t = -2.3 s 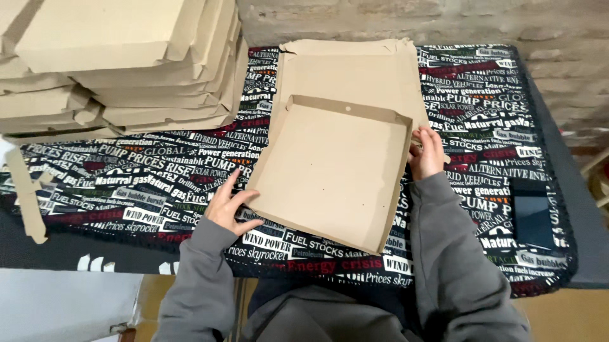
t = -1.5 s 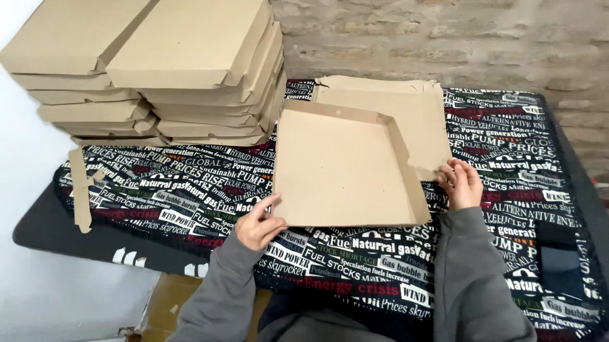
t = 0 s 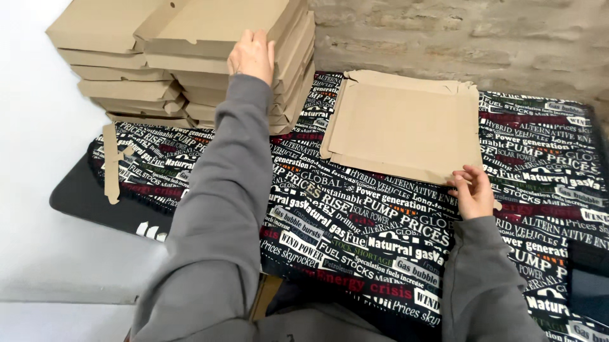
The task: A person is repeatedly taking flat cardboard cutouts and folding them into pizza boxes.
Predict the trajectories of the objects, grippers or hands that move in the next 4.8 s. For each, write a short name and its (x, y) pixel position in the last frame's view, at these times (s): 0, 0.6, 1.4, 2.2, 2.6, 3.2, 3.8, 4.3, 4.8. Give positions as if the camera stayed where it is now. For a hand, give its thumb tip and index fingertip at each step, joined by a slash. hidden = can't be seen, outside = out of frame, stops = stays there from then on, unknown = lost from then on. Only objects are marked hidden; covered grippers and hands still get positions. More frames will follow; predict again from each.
cardboard pizza box lid with finger hole: (217, 17) (246, 39) stops
cardboard pizza box tray cutout: (403, 125) (403, 125) (440, 114) (440, 134) (449, 122) (444, 120) (445, 109) (438, 125) (429, 121)
left hand: (272, 41)/(263, 44) (339, 155)/(343, 143) (360, 155)/(365, 154) (328, 149)/(323, 137) (376, 201)/(376, 192) (375, 193)/(369, 187) (346, 171)/(343, 167) (328, 166)/(330, 162) (333, 168)/(331, 160)
right hand: (460, 176)/(464, 167) (448, 180)/(454, 169) (495, 178)/(509, 165) (424, 203)/(421, 193) (419, 191)/(425, 188) (402, 196)/(414, 192) (436, 182)/(443, 175) (466, 187)/(471, 189) (465, 191)/(453, 183)

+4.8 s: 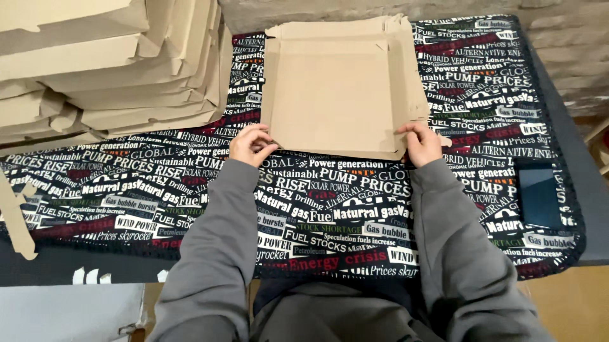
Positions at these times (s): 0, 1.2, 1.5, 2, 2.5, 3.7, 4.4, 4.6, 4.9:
cardboard pizza box tray cutout: (333, 95) (325, 97) (319, 99) (317, 99) (319, 101) (354, 115) (356, 113) (351, 97) (334, 95)
left hand: (276, 145)/(271, 137) (257, 132)/(250, 121) (337, 180)/(329, 163) (345, 176)/(340, 176) (341, 176)/(331, 170) (350, 205)/(339, 204) (335, 183)/(320, 182) (310, 157)/(296, 154) (284, 146)/(272, 137)
right hand: (411, 134)/(399, 129) (385, 143)/(380, 147) (358, 161)/(349, 152) (354, 157)/(358, 150) (349, 161)/(343, 155) (464, 116)/(456, 104) (448, 111)/(433, 105) (428, 113)/(426, 105) (404, 124)/(409, 112)

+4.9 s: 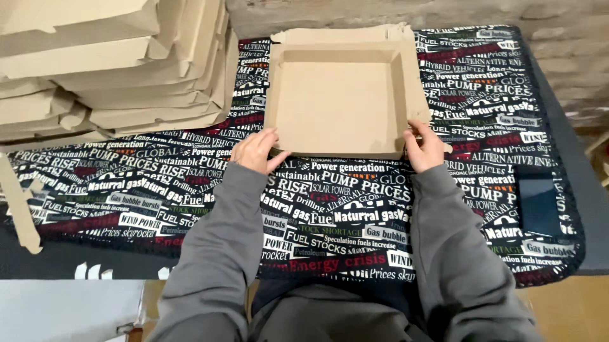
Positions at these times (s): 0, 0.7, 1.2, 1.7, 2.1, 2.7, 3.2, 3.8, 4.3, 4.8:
cardboard pizza box lid with finger hole: (76, 19) (60, 15) outside (358, 47) (346, 90) (335, 111) (336, 96) (299, 131) (291, 151) (299, 158)
cardboard pizza box tray cutout: (338, 101) (330, 107) (332, 113) (331, 163) hidden hidden hidden hidden hidden hidden
left hand: (287, 149)/(276, 140) (153, 21)/outside outside (237, 98)/(209, 85) (278, 140)/(260, 139) (283, 154)/(260, 149) (281, 160)/(259, 144) (212, 135)/(211, 122) (191, 137)/(195, 118) (208, 136)/(198, 124)
right hand: (406, 131)/(411, 120) (401, 142)/(402, 125) (406, 144)/(404, 136) (464, 143)/(441, 113) (405, 133)/(412, 126) (391, 142)/(402, 140) (398, 135)/(404, 125) (392, 143)/(385, 129) (382, 149)/(374, 139) (380, 154)/(372, 148)

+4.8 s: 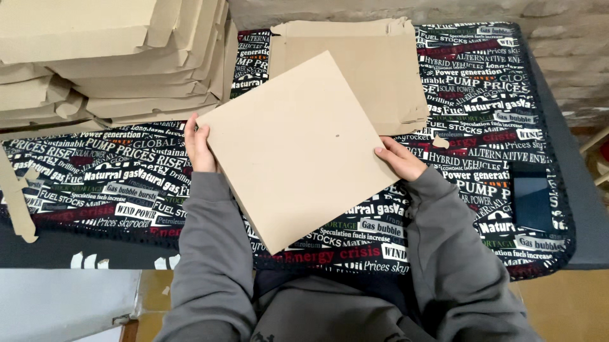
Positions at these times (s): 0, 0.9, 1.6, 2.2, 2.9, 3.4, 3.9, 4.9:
cardboard pizza box lid with finger hole: (298, 150) (333, 199) (334, 206) (332, 205) (313, 134) (339, 126) (199, 22) (65, 15)
left hand: (206, 126)/(197, 114) (256, 138)/(265, 129) (258, 135)/(267, 128) (254, 132)/(264, 131) (215, 131)/(220, 127) (242, 127)/(236, 116) (47, 42)/(47, 34) (153, 15)/(138, 5)
right hand: (378, 148)/(371, 142) (391, 126)/(383, 134) (395, 132)/(391, 121) (402, 128)/(391, 118) (416, 125)/(408, 115) (437, 114)/(438, 102) (414, 123)/(406, 112) (390, 138)/(384, 129)

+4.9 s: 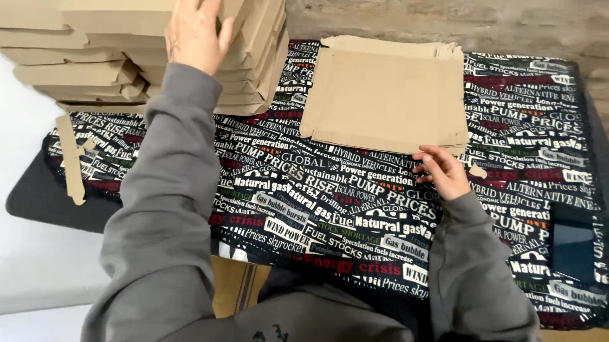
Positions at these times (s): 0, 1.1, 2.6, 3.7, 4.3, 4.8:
cardboard pizza box tray cutout: (385, 95) (389, 95) (388, 115) (362, 109) (376, 115) (393, 115)
left hand: (226, 17)/(215, 7) (322, 131)/(320, 130) (337, 168)/(335, 166) (345, 176)/(340, 163) (366, 190)/(359, 182) (362, 180)/(360, 181)
right hand: (426, 157)/(421, 148) (421, 162)/(421, 146) (411, 165)/(418, 165) (413, 175)/(406, 162) (383, 176)/(386, 176) (387, 166)/(394, 169)

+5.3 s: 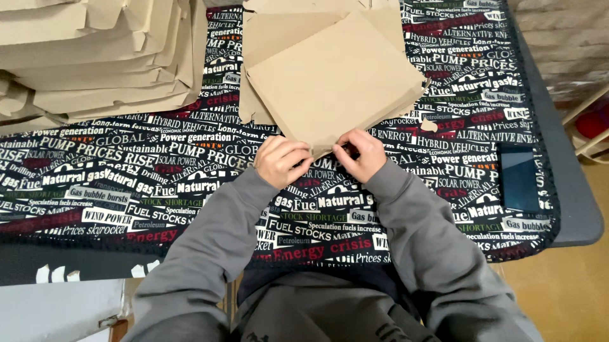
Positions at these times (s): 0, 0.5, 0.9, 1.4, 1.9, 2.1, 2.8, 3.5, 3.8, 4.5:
cardboard pizza box tray cutout: (333, 81) (327, 80) (275, 78) (286, 83) (304, 88) (306, 89) (310, 80) (304, 64) (265, 92) (96, 201)
left hand: (312, 156)/(309, 157) (291, 151)/(290, 147) (233, 133)/(235, 119) (291, 154)/(272, 140) (313, 168)/(302, 169) (307, 165)/(296, 170) (293, 155)/(290, 154) (270, 158)/(266, 154) (260, 235)/(260, 231) (192, 232)/(177, 229)
right hand: (333, 145)/(338, 145) (335, 147)/(332, 134) (365, 123)/(360, 115) (345, 141)/(344, 125) (329, 152)/(339, 143) (331, 148)/(341, 142) (341, 140)/(345, 126) (336, 161)/(349, 163) (331, 160)/(345, 162) (341, 147)/(354, 147)

